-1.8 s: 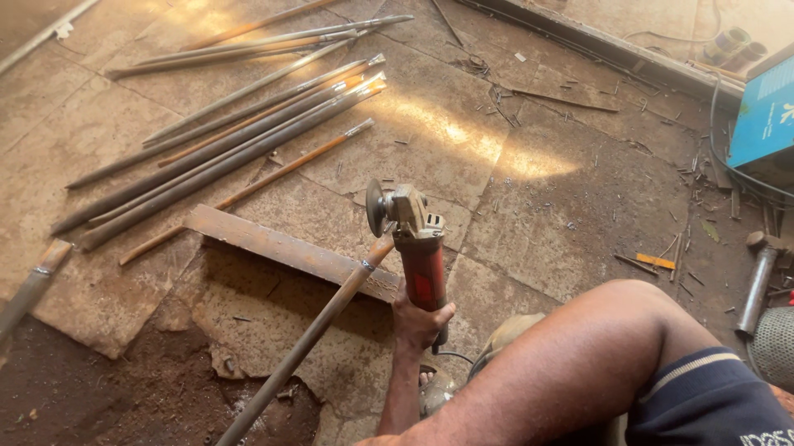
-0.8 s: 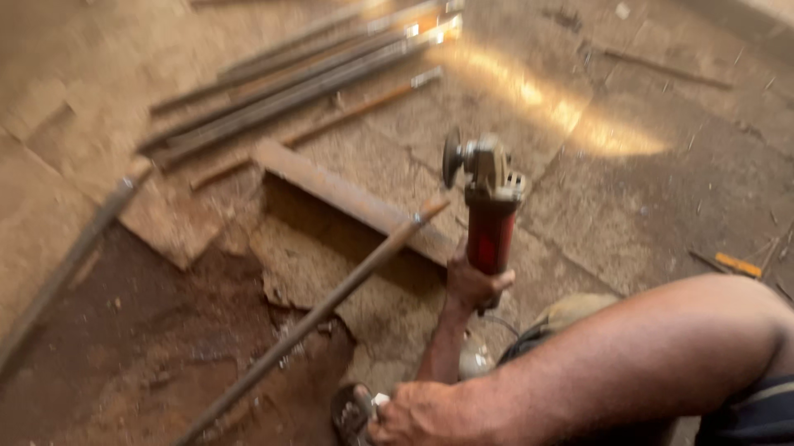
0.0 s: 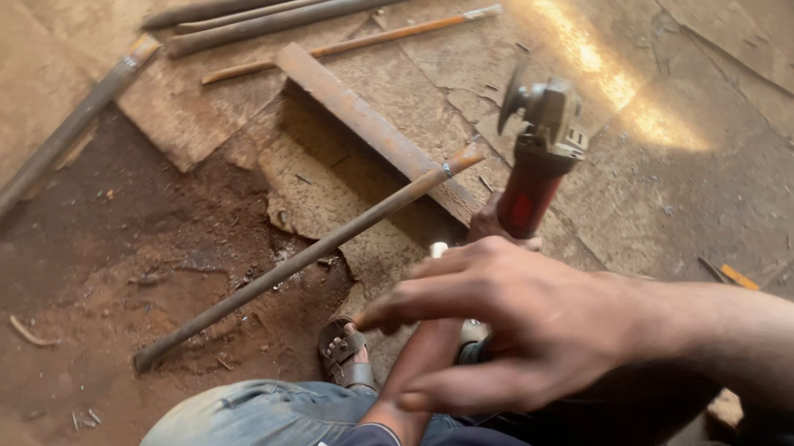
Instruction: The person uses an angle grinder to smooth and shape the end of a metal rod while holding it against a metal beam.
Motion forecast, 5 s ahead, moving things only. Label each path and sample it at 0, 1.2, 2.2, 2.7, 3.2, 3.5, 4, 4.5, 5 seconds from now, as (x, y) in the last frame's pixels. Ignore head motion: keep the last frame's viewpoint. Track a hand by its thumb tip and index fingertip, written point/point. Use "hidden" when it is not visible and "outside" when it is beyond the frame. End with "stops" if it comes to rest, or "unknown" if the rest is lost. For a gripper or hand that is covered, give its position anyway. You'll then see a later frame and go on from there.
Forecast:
red angle grinder: (542, 167) (528, 170) (488, 171) (521, 186) (527, 189) (524, 195) (533, 190) (564, 184) (549, 201)
left hand: (531, 237)/(511, 199) (517, 235)/(504, 198) (514, 236)/(501, 200) (552, 243)/(525, 203) (554, 254)/(524, 207) (543, 262)/(490, 213) (540, 267)/(479, 203) (517, 296)/(531, 260) (514, 311)/(532, 285)
right hand: (419, 407)/(364, 335) (437, 381)/(376, 329) (546, 204)/(556, 166) (527, 227)/(498, 181) (533, 230)/(503, 184) (521, 234)/(501, 189) (528, 227)/(503, 181) (563, 211)/(535, 172) (548, 233)/(519, 193)

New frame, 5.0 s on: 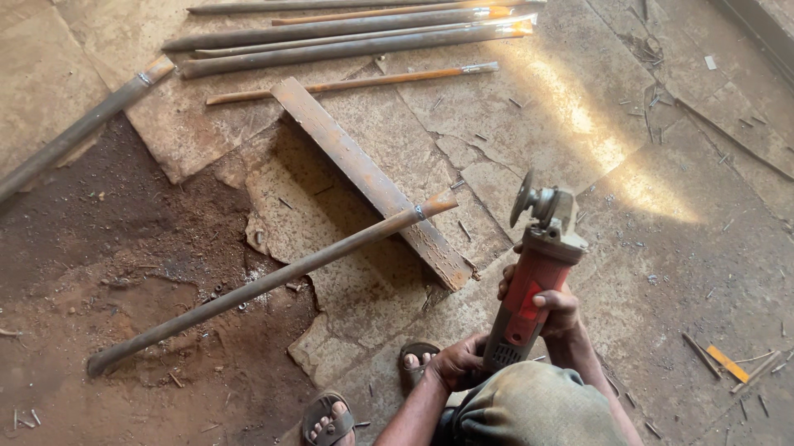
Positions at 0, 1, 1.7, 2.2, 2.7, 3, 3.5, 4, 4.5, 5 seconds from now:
red angle grinder: (545, 263) (505, 260) (509, 254) (507, 259) (503, 259) (503, 258) (507, 249) (499, 254) (490, 258) (499, 251)
grey metal rod with rusty tip: (273, 280) (291, 296) (329, 321) stops
left hand: (491, 366)/(514, 340) (343, 272)/(320, 281) (375, 293)/(355, 301) (384, 292)/(369, 288) (378, 285)/(372, 292) (381, 290)/(371, 289) (377, 294)/(373, 293) (379, 298)/(374, 289) (373, 295)/(368, 289) (373, 299)/(369, 293)
right hand: (538, 299)/(517, 250) (500, 295)/(497, 266) (499, 285)/(520, 240) (497, 286)/(516, 241) (498, 290)/(516, 244) (496, 285)/(516, 241) (492, 281)/(513, 242) (493, 283)/(511, 243) (490, 280)/(508, 242) (493, 285)/(515, 241)

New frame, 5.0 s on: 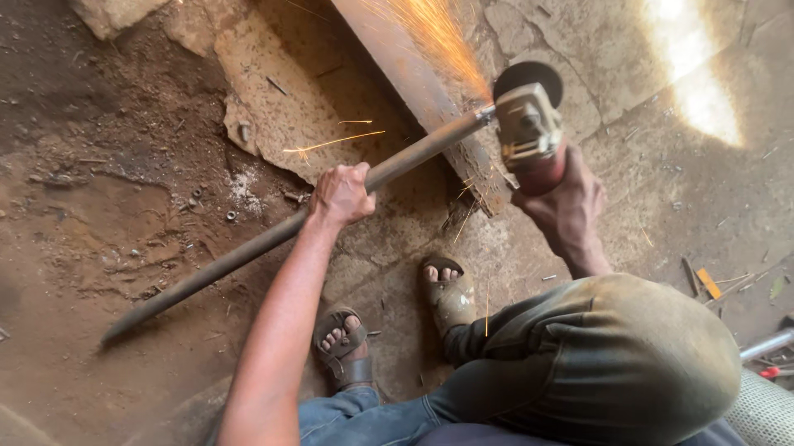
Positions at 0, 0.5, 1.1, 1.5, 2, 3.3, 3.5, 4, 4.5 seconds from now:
red angle grinder: (535, 159) (533, 153) (534, 164) (525, 162) (534, 161) (530, 163) (508, 172) (516, 169) (531, 157)
right hand: (517, 197)/(557, 148) (519, 189)/(555, 138) (517, 194)/(557, 146) (516, 190)/(558, 143) (516, 193)/(557, 145) (511, 195)/(550, 150) (505, 202)/(538, 146) (510, 200)/(545, 150) (513, 199)/(549, 153)

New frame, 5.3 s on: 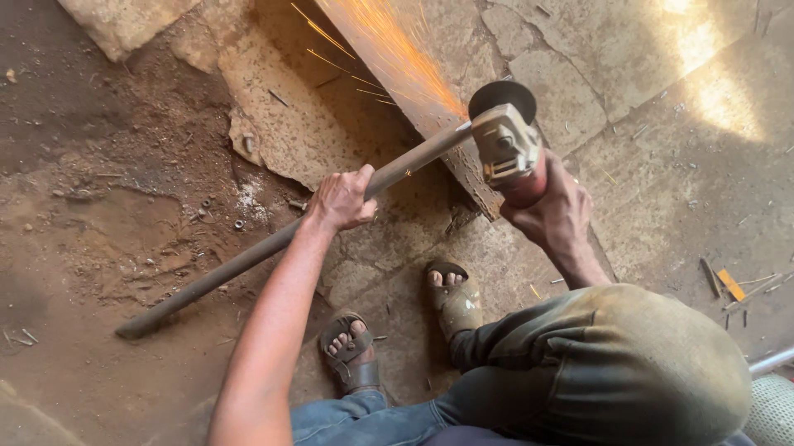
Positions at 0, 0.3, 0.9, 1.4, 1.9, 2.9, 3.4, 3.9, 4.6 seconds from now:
red angle grinder: (515, 175) (516, 177) (511, 174) (531, 164) (521, 169) (530, 166) (510, 174) (530, 183) (526, 174)
grey metal rod with rusty tip: (308, 224) (309, 223) (308, 223) (317, 220) (313, 222) (314, 216) (306, 229) (316, 225) (369, 176)
left hand: (369, 197)/(363, 178) (366, 195)/(362, 181) (365, 189)/(366, 181) (363, 196)/(363, 181) (368, 197)/(367, 179) (367, 199)/(368, 184) (367, 201)/(370, 172) (383, 194)/(378, 185) (384, 184)/(372, 168)
right hand: (508, 202)/(540, 146) (509, 204)/(542, 151) (510, 200)/(544, 144) (514, 198)/(553, 151) (511, 200)/(543, 150) (515, 195)/(549, 144) (507, 204)/(540, 150) (519, 212)/(554, 159) (519, 207)/(555, 156)

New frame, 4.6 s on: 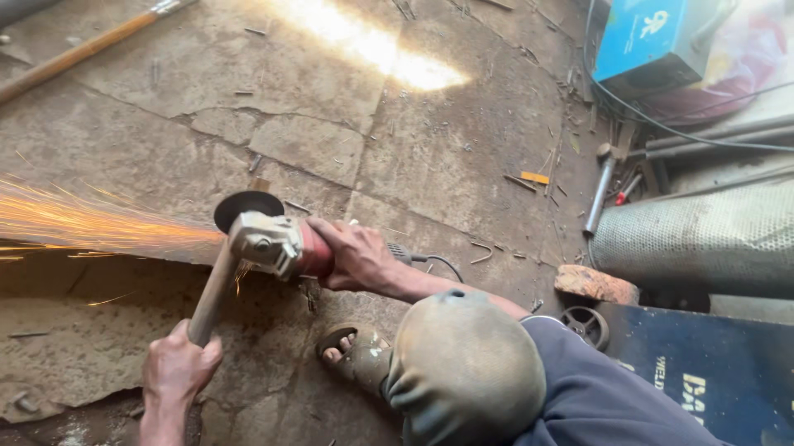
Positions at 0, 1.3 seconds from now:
red angle grinder: (301, 247) (281, 249)
grey metal rod with rusty tip: (193, 341) (179, 359)
left hand: (214, 335)/(193, 330) (202, 368)/(165, 345)
right hand: (321, 274)/(310, 217) (311, 285)/(294, 228)

